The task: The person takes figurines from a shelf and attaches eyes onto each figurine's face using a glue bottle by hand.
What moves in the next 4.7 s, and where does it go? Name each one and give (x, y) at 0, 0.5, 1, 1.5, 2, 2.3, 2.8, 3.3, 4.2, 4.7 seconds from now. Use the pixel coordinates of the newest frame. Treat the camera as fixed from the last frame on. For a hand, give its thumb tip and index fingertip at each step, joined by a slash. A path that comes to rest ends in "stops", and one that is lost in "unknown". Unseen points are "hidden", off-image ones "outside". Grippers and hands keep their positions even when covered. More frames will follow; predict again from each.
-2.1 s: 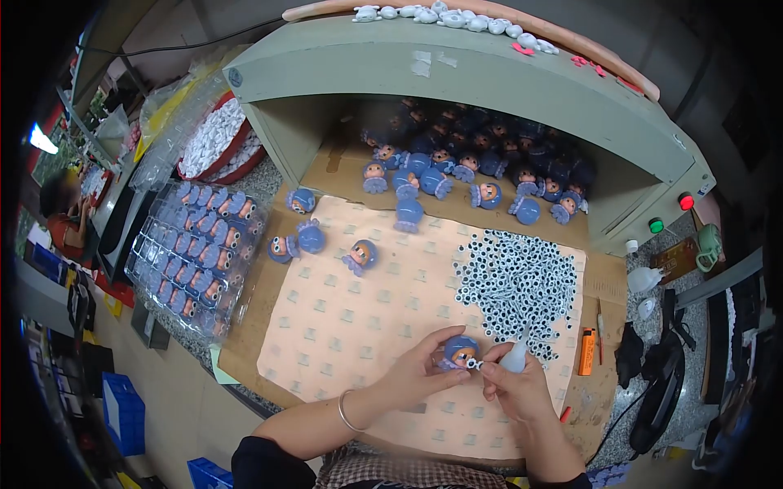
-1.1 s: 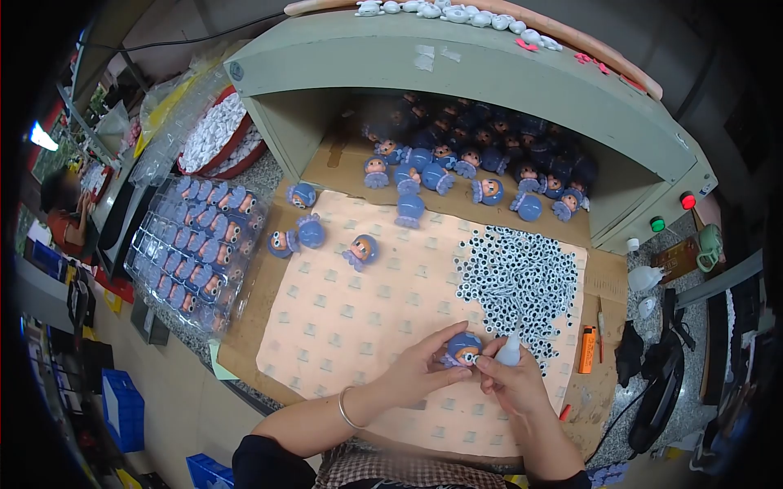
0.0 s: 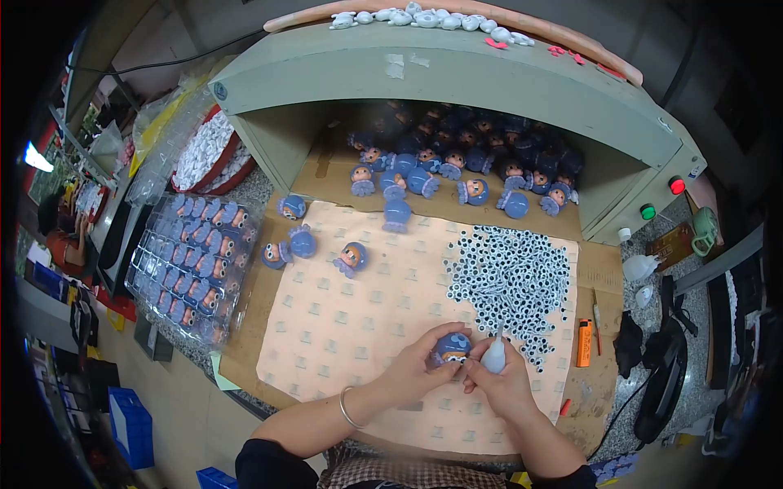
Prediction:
small translucent glue bottle: (494, 356) (493, 351) (473, 382) (467, 386) (496, 358) (495, 356) (487, 361) (482, 363) (481, 359) (494, 361)
blue hooded figurine: (450, 350) (448, 349) (449, 348) (449, 349) (454, 365) (458, 345) (455, 347) stops
black and white plastic eye pair: (456, 359) (453, 357) (450, 345) (450, 347) (459, 370) (460, 359) (456, 358) (452, 359) (451, 363) (452, 356)
left hand: (455, 367)/(463, 327) (454, 366)/(459, 326) (447, 350)/(453, 327) (446, 353)/(454, 328) (450, 360)/(462, 336) (442, 352)/(448, 321) (446, 366)/(457, 329) (443, 366)/(454, 333) (439, 367)/(451, 334) (451, 368)/(452, 322)
right hand: (468, 362)/(475, 353) (466, 359)/(472, 350) (466, 369)/(465, 355) (466, 369)/(462, 357) (471, 358)/(469, 339) (470, 359)/(473, 331) (462, 361)/(466, 336) (458, 364)/(463, 339) (455, 363)/(461, 341) (466, 360)/(471, 337)

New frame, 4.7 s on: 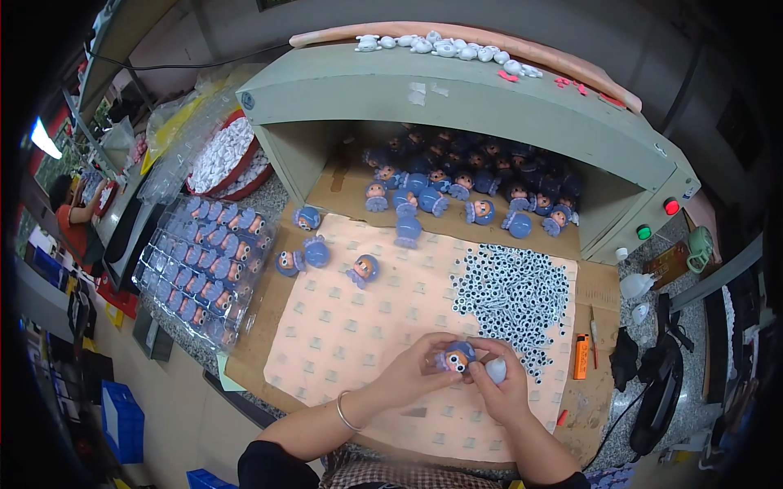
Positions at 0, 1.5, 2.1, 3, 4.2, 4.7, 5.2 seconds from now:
small translucent glue bottle: (495, 369) (512, 351) (514, 379) (501, 381) (511, 379) (507, 379) (512, 374)
blue hooded figurine: (456, 357) (302, 274) stops
blue hooded figurine: (363, 269) (438, 362) (449, 360) stops
left hand: (456, 375)/(457, 332) (457, 381)/(459, 351) (457, 374)/(456, 334) stops
right hand: (470, 367)/(475, 346) (500, 356)/(514, 332) (510, 382)/(521, 367) (493, 383)/(509, 366) (502, 380)/(520, 364) (498, 380)/(515, 365) (503, 374)/(519, 362)

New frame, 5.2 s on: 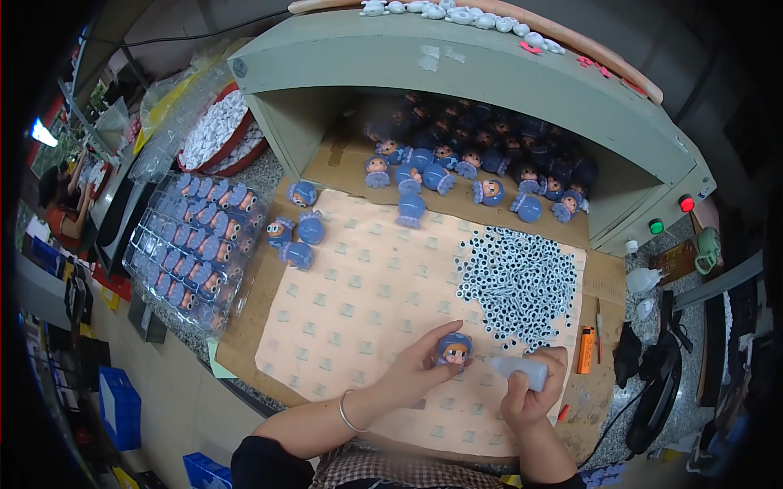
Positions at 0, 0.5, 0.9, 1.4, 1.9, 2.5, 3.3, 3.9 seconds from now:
small translucent glue bottle: (520, 370) (521, 369) (515, 372) (513, 371) (535, 337) (560, 370) (514, 362) (529, 356)
right hand: (511, 370)/(528, 357) (516, 370)/(530, 358) (510, 377)/(524, 361) (506, 374)/(522, 359) (529, 343)/(538, 325) (537, 364)/(539, 358) (514, 363)/(516, 348) (499, 357)/(498, 352)

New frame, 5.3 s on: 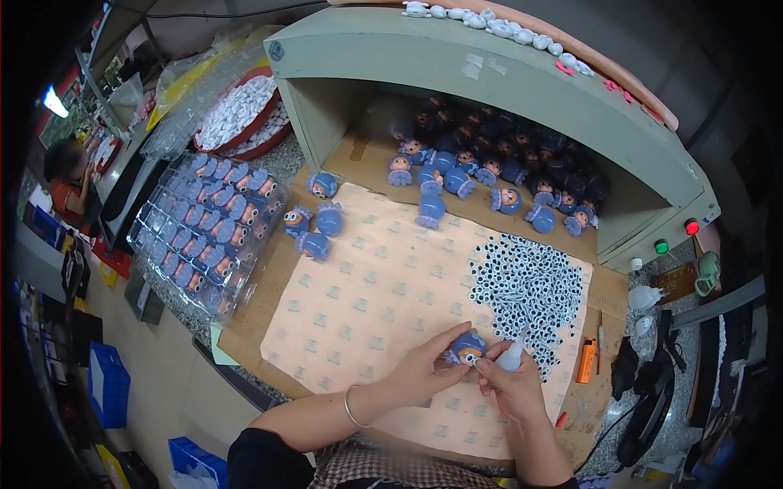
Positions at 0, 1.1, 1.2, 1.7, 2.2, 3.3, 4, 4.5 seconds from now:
small translucent glue bottle: (510, 357) (505, 359) (506, 357) (514, 359) (515, 357) (495, 367) (486, 353) (510, 355)
blue hooded figurine: (465, 350) (464, 347) (463, 347) (459, 351) (476, 349) (462, 350) (346, 241) (346, 241)
blue hooded figurine: (429, 211) (429, 211) (429, 211) (429, 211) (429, 211) (429, 211) (429, 211) (454, 262)
left hand: (466, 369)/(469, 324) (463, 365)/(470, 326) (463, 366)/(470, 326) (465, 367)/(468, 327) (463, 363)/(465, 327) (455, 368)/(468, 332) (415, 281)/(411, 235) (461, 277)/(457, 244)
right hand: (483, 361)/(491, 356) (478, 363)/(488, 355) (479, 361)/(491, 353) (490, 356)/(495, 346) (491, 355)/(493, 331) (469, 368)/(476, 340) (471, 359)/(477, 333) (488, 353)/(495, 334)

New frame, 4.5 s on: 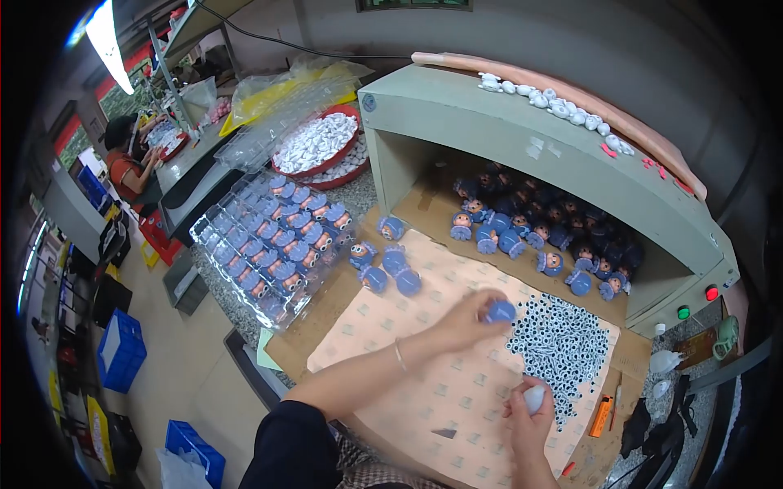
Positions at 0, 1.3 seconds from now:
small translucent glue bottle: (533, 399) (558, 402)
blue hooded figurine: (498, 313) (493, 385)
left hand: (502, 326)/(503, 298) (496, 401)/(502, 363)
right hand: (514, 395)/(523, 379) (557, 406)/(565, 396)

